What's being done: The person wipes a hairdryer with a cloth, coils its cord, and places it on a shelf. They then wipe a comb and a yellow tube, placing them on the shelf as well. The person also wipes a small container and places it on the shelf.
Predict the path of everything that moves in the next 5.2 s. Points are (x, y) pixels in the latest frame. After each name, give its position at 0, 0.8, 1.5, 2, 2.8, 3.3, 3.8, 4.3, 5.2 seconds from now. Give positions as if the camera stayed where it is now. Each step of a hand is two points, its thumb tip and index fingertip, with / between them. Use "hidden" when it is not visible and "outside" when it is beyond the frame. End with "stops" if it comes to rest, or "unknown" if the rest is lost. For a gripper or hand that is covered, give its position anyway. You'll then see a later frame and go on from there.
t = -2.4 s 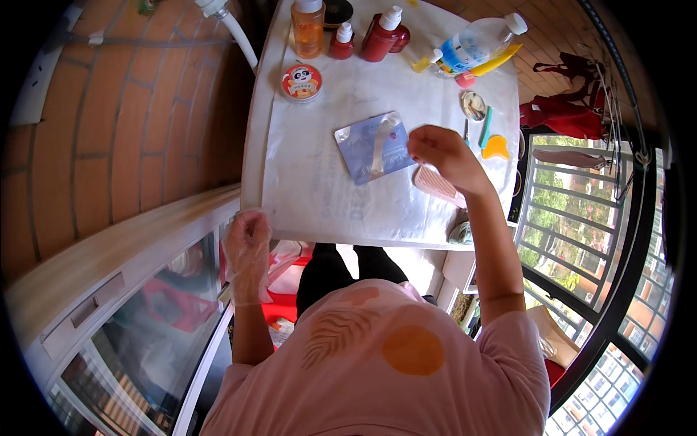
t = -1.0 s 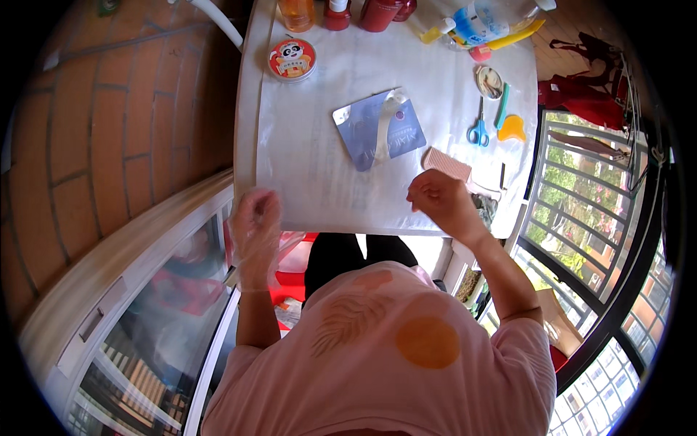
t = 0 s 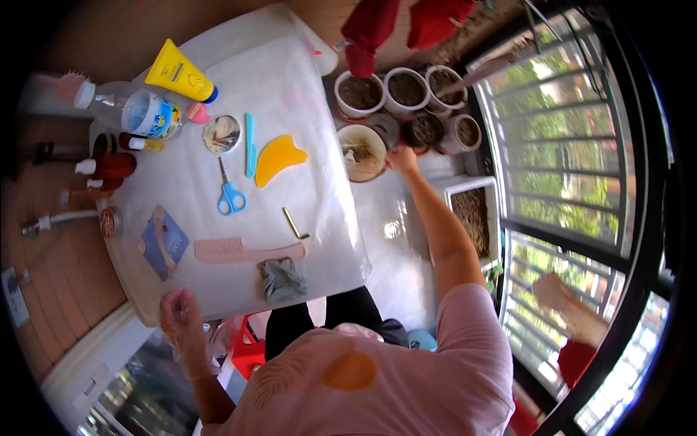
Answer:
orange bottle with pale cap: (85, 197) (85, 197) (85, 197) (91, 178) (64, 224) (96, 174) stops
left hand: (186, 294)/(183, 292) (187, 326)/(183, 324) (112, 276)/(104, 269) (103, 175)/(88, 167) (69, 217)/(62, 207) (108, 173)/(94, 160) (89, 284)/(83, 278) (174, 262)/(181, 271) (217, 386)/(215, 383)
right hand: (387, 156)/(389, 160) (379, 145)/(378, 138) (243, 251)/(237, 242) (318, 301)/(315, 292) (299, 296)/(296, 290) (308, 309)/(307, 301) (299, 314)/(292, 304) (288, 292)/(285, 287) (351, 337)/(354, 336)

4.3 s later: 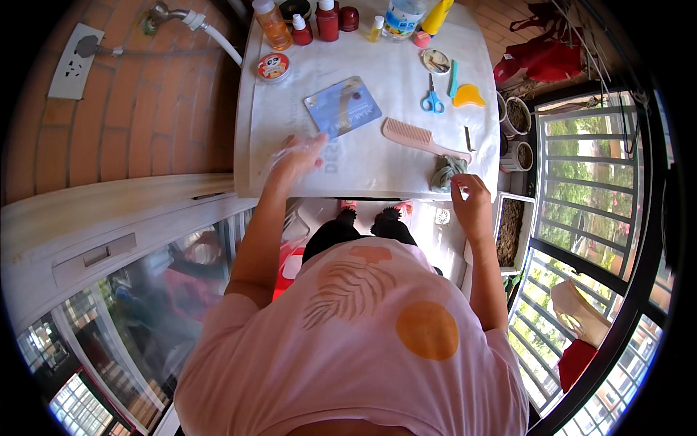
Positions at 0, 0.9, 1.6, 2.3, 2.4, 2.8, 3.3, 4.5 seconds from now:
beige towel with dark stripe: (313, 321) (313, 321) (303, 317) (303, 317) (309, 316) hidden hidden (373, 266)
red plastic stool: (289, 270) (289, 270) (289, 270) (296, 307) (299, 307) (309, 276) (348, 269) (371, 261)
left hand: (326, 138)/(315, 154) (289, 300)/(287, 295) (303, 309)/(286, 311) (294, 297)/(289, 297) (302, 296)/(293, 298) (315, 293)/(310, 295) (314, 288)/(315, 285) (348, 265)/(355, 248)
right hand: (456, 184)/(456, 179) (427, 278)/(428, 277) (415, 265)/(415, 264) (419, 264)/(419, 261) (415, 261)/(415, 259) (414, 266)/(414, 263) (419, 267)/(419, 264) (404, 260)/(403, 253)

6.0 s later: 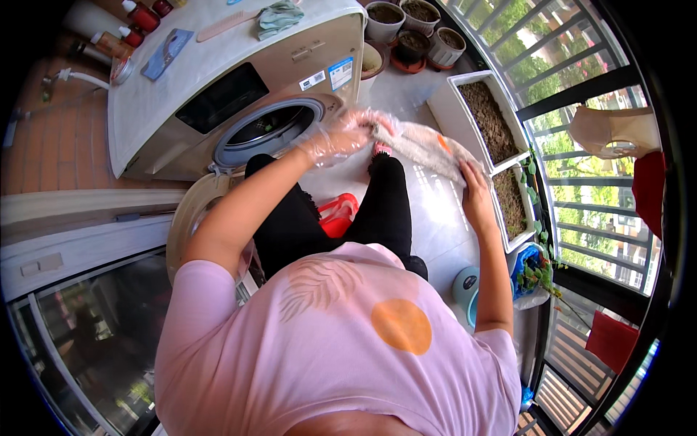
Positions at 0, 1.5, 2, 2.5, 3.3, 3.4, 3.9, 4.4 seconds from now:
pink comb: (235, 20) (269, 12) (236, 81) (258, 175) (285, 99) (271, 80) (300, 122) (270, 123)
small gray-green cloth: (279, 17) (398, 79) (417, 81) (293, 93) (310, 159) (303, 170) (314, 59) (390, 40)
beige towel with dark stripe: (427, 149) (379, 200) stops
left hand: (379, 138)/(392, 136) (260, 11)/(266, 10) (242, 41)/(251, 33) (274, 133)/(288, 125) (274, 119)/(301, 102) (272, 126)/(285, 102) (282, 158)/(284, 171) (239, 159)/(230, 142)
right hand: (471, 183)/(463, 161) (411, 74)/(401, 66) (425, 75)/(422, 61) (316, 104)/(289, 95) (324, 166)/(298, 149) (315, 176)/(292, 156) (322, 76)/(311, 62) (386, 27)/(376, 21)

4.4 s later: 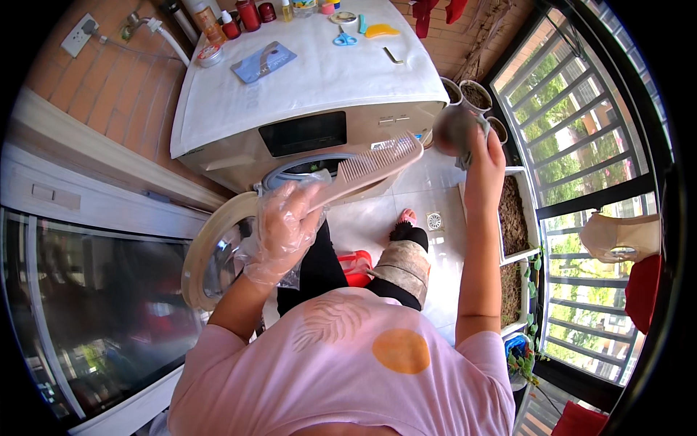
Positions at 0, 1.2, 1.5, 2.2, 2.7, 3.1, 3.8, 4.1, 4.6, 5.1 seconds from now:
pink comb: (354, 178) (240, 162) (152, 159) (137, 138) (138, 148) (134, 159) (145, 180) (150, 187) (146, 207) (141, 211)
small gray-green cloth: (470, 142) (406, 195) (378, 178) (221, 85) (258, 40) (306, 15) (247, 58) (202, 101) (198, 101) (176, 185)
white printed paper sheet: (264, 87) (264, 87) (264, 87) (236, 90) (241, 55) (272, 48) (250, 68) (234, 87) stops
left hand: (319, 200)/(317, 182) (257, 193)/(263, 185) (174, 172)/(180, 175) (153, 144)/(162, 141) (148, 156)/(159, 154) (148, 171)/(155, 169) (160, 195)/(164, 194) (166, 202)/(169, 200) (163, 223)/(165, 219) (159, 227)/(161, 227)
right hand: (473, 132)/(465, 122) (409, 171)/(400, 176) (357, 176)/(355, 173) (212, 91)/(215, 88) (227, 33)/(234, 31) (267, 10)/(277, 8) (223, 52)/(239, 58) (199, 109)/(197, 101) (194, 105)/(189, 99) (183, 191)/(174, 192)

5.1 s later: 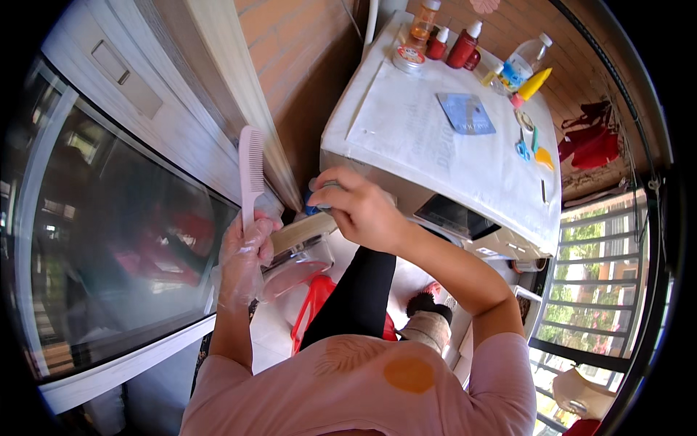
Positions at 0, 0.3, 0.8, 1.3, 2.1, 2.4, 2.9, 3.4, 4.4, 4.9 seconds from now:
pink comb: (251, 185) (259, 187) (337, 166) (364, 144) (324, 146) (335, 151) (346, 162) (356, 158) (606, 255) (633, 310)
small gray-green cloth: (327, 194) (408, 157) (477, 128) (419, 149) (489, 306) (485, 334) (438, 352) (475, 358) (575, 361) (589, 382)
beige towel with dark stripe: (426, 330) (426, 330) (426, 330) (426, 330) (426, 330) (426, 330) (423, 334) (416, 327) (582, 326) (598, 347)
white printed paper sheet: (433, 129) (438, 128) (446, 109) (452, 138) stops
left hand: (267, 221)/(266, 218) (271, 223)/(273, 216) (309, 196)/(308, 177) (343, 153)/(349, 138) (318, 156)/(321, 131) (328, 152)/(327, 129) (401, 302)/(402, 299) (345, 176)/(354, 152) (596, 264)/(586, 269) (617, 324)/(618, 318)
right hand: (331, 206)/(320, 201) (404, 159)/(408, 158) (465, 102)/(462, 99) (415, 147)/(416, 136) (481, 299)/(479, 295) (478, 327)/(477, 324) (438, 347)/(443, 338) (433, 322)/(437, 315) (587, 346)/(591, 335) (590, 377)/(597, 369)

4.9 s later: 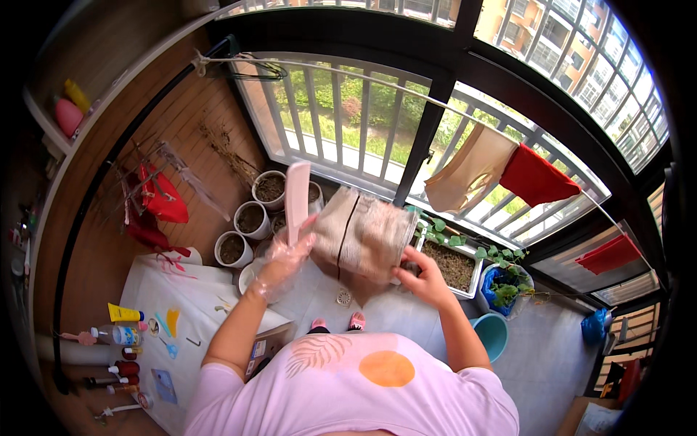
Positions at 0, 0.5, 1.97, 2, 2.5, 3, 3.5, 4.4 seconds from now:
pink comb: (296, 207) (362, 17) (113, 212) (108, 202) (148, 51) (151, 54) (126, 68) (126, 68)
small gray-green cloth: (408, 268) (470, 106) (169, 247) (169, 246) (173, 62) (180, 60) (129, 141) hidden
beige towel with dark stripe: (363, 240) (415, 89) (402, 120) stops
left hand: (316, 239)/(317, 218) (377, 53)/(378, 32) (151, 324)/(158, 311) (150, 332)/(156, 320) (155, 423)/(145, 406) (156, 407)/(149, 391) (160, 417)/(153, 410) outside
right hand: (397, 273)/(394, 249) (457, 96)/(468, 74) (151, 244)/(152, 238) (145, 234)/(146, 228) (156, 46)/(158, 49) (168, 45)/(169, 52) (107, 129)/(110, 132) (28, 265)/(25, 268)

